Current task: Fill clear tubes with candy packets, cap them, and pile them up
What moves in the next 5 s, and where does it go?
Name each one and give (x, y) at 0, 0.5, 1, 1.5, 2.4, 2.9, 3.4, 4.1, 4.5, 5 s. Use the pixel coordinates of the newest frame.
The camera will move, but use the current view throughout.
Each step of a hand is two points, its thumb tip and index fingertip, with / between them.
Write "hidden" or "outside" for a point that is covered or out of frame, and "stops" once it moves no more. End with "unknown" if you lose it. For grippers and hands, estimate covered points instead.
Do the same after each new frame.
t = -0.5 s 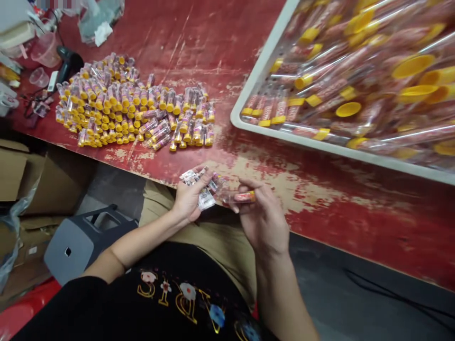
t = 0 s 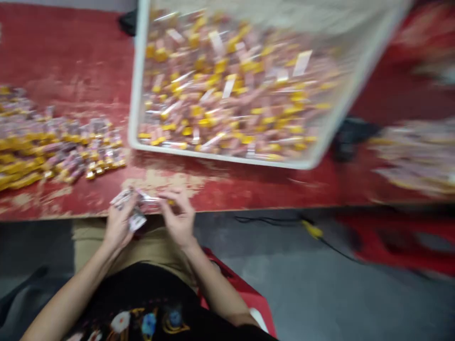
stack of printed plastic packets: (130, 208) (139, 204) (141, 206) (139, 206) (124, 204) (120, 203) (131, 194) (148, 205) (137, 205) (140, 213)
clear tube with yellow cap: (161, 200) (153, 193) (151, 190) (155, 194) (124, 164) hidden hidden hidden hidden hidden
clear tube with yellow cap: hidden hidden hidden hidden hidden hidden hidden (166, 196) (173, 206) (169, 201)
left hand: (144, 194)/(136, 190) (156, 190)/(147, 184) (155, 189)/(149, 185) (152, 192)/(147, 181) (124, 185)/(122, 183) (123, 182)/(122, 187) (138, 176)/(134, 181) (157, 184)/(146, 188) (141, 179)/(140, 191) (145, 188)/(147, 196)
right hand: (163, 200)/(159, 198) (162, 204)/(155, 184) (159, 198)/(151, 186) (163, 200)/(160, 193) (133, 166)/(131, 166) (174, 129)/(176, 116) (184, 133)/(170, 143) (157, 187)/(159, 197) (176, 204)/(179, 199) (172, 204)/(174, 194)

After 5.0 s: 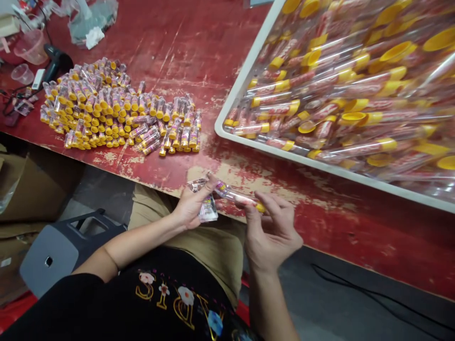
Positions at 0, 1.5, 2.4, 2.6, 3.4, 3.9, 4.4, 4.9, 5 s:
stack of printed plastic packets: (204, 199) (182, 185) (179, 183) (181, 185) (195, 195) (196, 199) (188, 195) (166, 184) (165, 185)
clear tube with yellow cap: (244, 200) (190, 131) hidden hidden hidden hidden hidden hidden hidden
clear tube with yellow cap: hidden hidden (220, 185) (219, 188) (221, 190) (220, 192) (208, 173) hidden hidden
left hand: (222, 175)/(215, 185) (184, 165)/(186, 166) (195, 163)/(186, 177) (193, 158)/(187, 178) (221, 184)/(213, 186) (225, 198)/(214, 198) (205, 174)/(203, 179) (170, 169)/(168, 169) (170, 167)/(169, 167)
right hand: (248, 205)/(256, 194) (196, 142)/(194, 139) (198, 173)/(203, 174) (221, 177)/(217, 171) (224, 211)/(240, 187) (225, 206)/(226, 195) (216, 181)/(216, 171) (165, 134)/(164, 133) (187, 128)/(182, 119)

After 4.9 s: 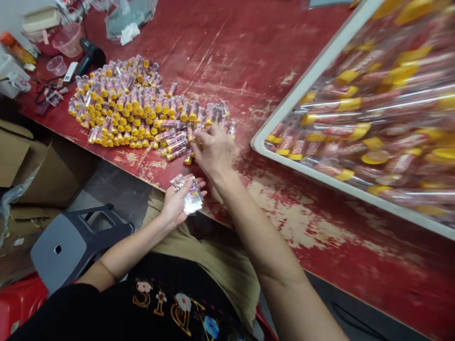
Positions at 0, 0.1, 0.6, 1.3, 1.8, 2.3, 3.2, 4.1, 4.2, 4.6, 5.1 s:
stack of printed plastic packets: (188, 194) (187, 194) (208, 198) (212, 205) (224, 216) (229, 220) (223, 213) (171, 180) (170, 180) (169, 180) (182, 188)
clear tube with yellow cap: hidden hidden (240, 202) (256, 221) (265, 227) (253, 214) (244, 204) hidden hidden hidden hidden
left hand: (195, 179)/(192, 177) (195, 176)/(194, 176) (227, 179)/(217, 187) (224, 178)/(217, 188) (241, 193)/(230, 198) (266, 217)/(244, 210) (253, 214)/(237, 205) (182, 160)/(179, 166) (179, 163)/(176, 168) (177, 163)/(175, 168) (182, 167)/(184, 167)
right hand: (194, 140)/(192, 138) (222, 136)/(217, 126) (222, 198)/(228, 194) (244, 221)/(261, 209) (252, 225)/(264, 216) (253, 238)/(269, 216) (250, 221)/(253, 217) (189, 153)/(198, 115) (189, 153)/(199, 115) (187, 152)/(199, 115) (265, 143)/(262, 136)

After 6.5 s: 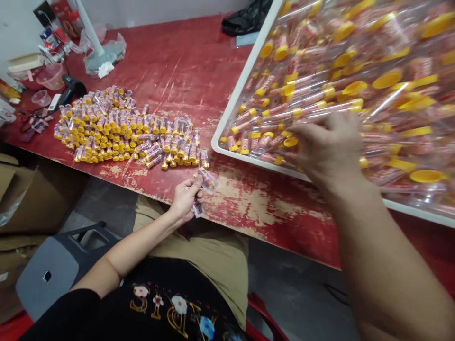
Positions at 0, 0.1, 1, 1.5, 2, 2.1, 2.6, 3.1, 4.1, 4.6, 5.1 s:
stack of printed plastic packets: (199, 194) (202, 196) (204, 213) (211, 219) (217, 216) (213, 224) (195, 215) (193, 219) (172, 199) (175, 199) (187, 197)
clear tube with yellow cap: hidden hidden (234, 219) (223, 196) (238, 203) (231, 204) (213, 191) (213, 196) hidden hidden hidden
left hand: (210, 173)/(201, 187) (210, 172)/(201, 186) (217, 185)/(210, 198) (237, 202)/(223, 201) (246, 203)/(228, 205) (249, 207)/(233, 209) (219, 198)/(214, 202) (220, 205)/(215, 206) (174, 185)/(174, 180) (182, 179)/(183, 187) (199, 178)/(194, 186)
right hand: (281, 133)/(285, 135) (312, 134)/(307, 125) (224, 221)/(229, 210) (228, 222)/(236, 191) (237, 216)/(233, 193) (238, 214)/(235, 199) (220, 208)/(221, 196) (221, 210)/(224, 202) (227, 136)/(222, 130) (238, 126)/(235, 124) (197, 191)/(204, 192)

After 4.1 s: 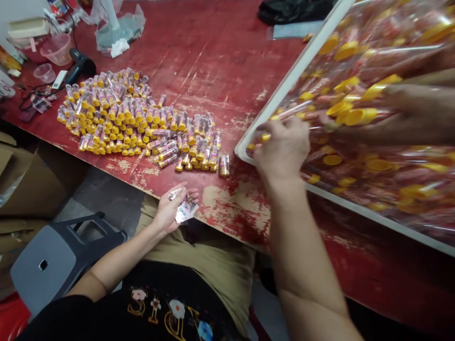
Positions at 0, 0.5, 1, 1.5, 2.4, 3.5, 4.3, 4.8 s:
stack of printed plastic packets: (183, 205) (190, 208) (203, 207) (198, 211) (208, 224) (182, 203) (195, 204) (190, 208)
clear tube with yellow cap: hidden hidden (239, 212) (261, 222) (223, 212) (206, 145) hidden hidden
clear tube with yellow cap: hidden hidden hidden hidden hidden hidden (227, 205) (241, 206)
left hand: (187, 190)/(187, 184) (204, 189)/(198, 194) (222, 189)/(212, 195) (212, 186)/(202, 200) (231, 210)/(219, 207) (186, 188)/(186, 184) (210, 188)/(200, 190) (204, 181)/(197, 196)
right hand: (253, 141)/(248, 134) (268, 131)/(266, 128) (216, 202)/(221, 202) (271, 222)/(260, 203) (227, 228)/(238, 216) (209, 148)/(208, 135) (208, 207)/(214, 202) (244, 205)/(230, 198)

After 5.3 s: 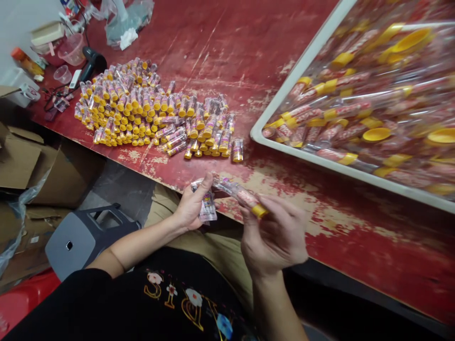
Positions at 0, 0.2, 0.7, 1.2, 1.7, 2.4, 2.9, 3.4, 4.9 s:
stack of printed plastic packets: (205, 200) (207, 199) (207, 200) (206, 201) (204, 189) (199, 186) (198, 181) (212, 173) (211, 186)
clear tube with yellow cap: (245, 199) (228, 188) (231, 190) (230, 189) (224, 174) hidden hidden hidden hidden
clear tube with yellow cap: hidden hidden hidden hidden hidden hidden (238, 160) (250, 198) (267, 196)
left hand: (220, 173)/(213, 185) (231, 183)/(220, 178) (231, 181)/(226, 190) (231, 186)/(225, 180) (225, 171)/(218, 160) (204, 171)/(208, 170) (212, 159)/(207, 169) (241, 156)/(228, 149) (236, 169)/(224, 175)
right hand: (241, 212)/(256, 197) (235, 216)/(250, 195) (237, 207)/(244, 192) (237, 201)/(241, 194) (232, 189)/(233, 179) (307, 113)/(293, 116) (225, 154)/(236, 152) (235, 182)/(242, 171) (236, 183)/(238, 190)

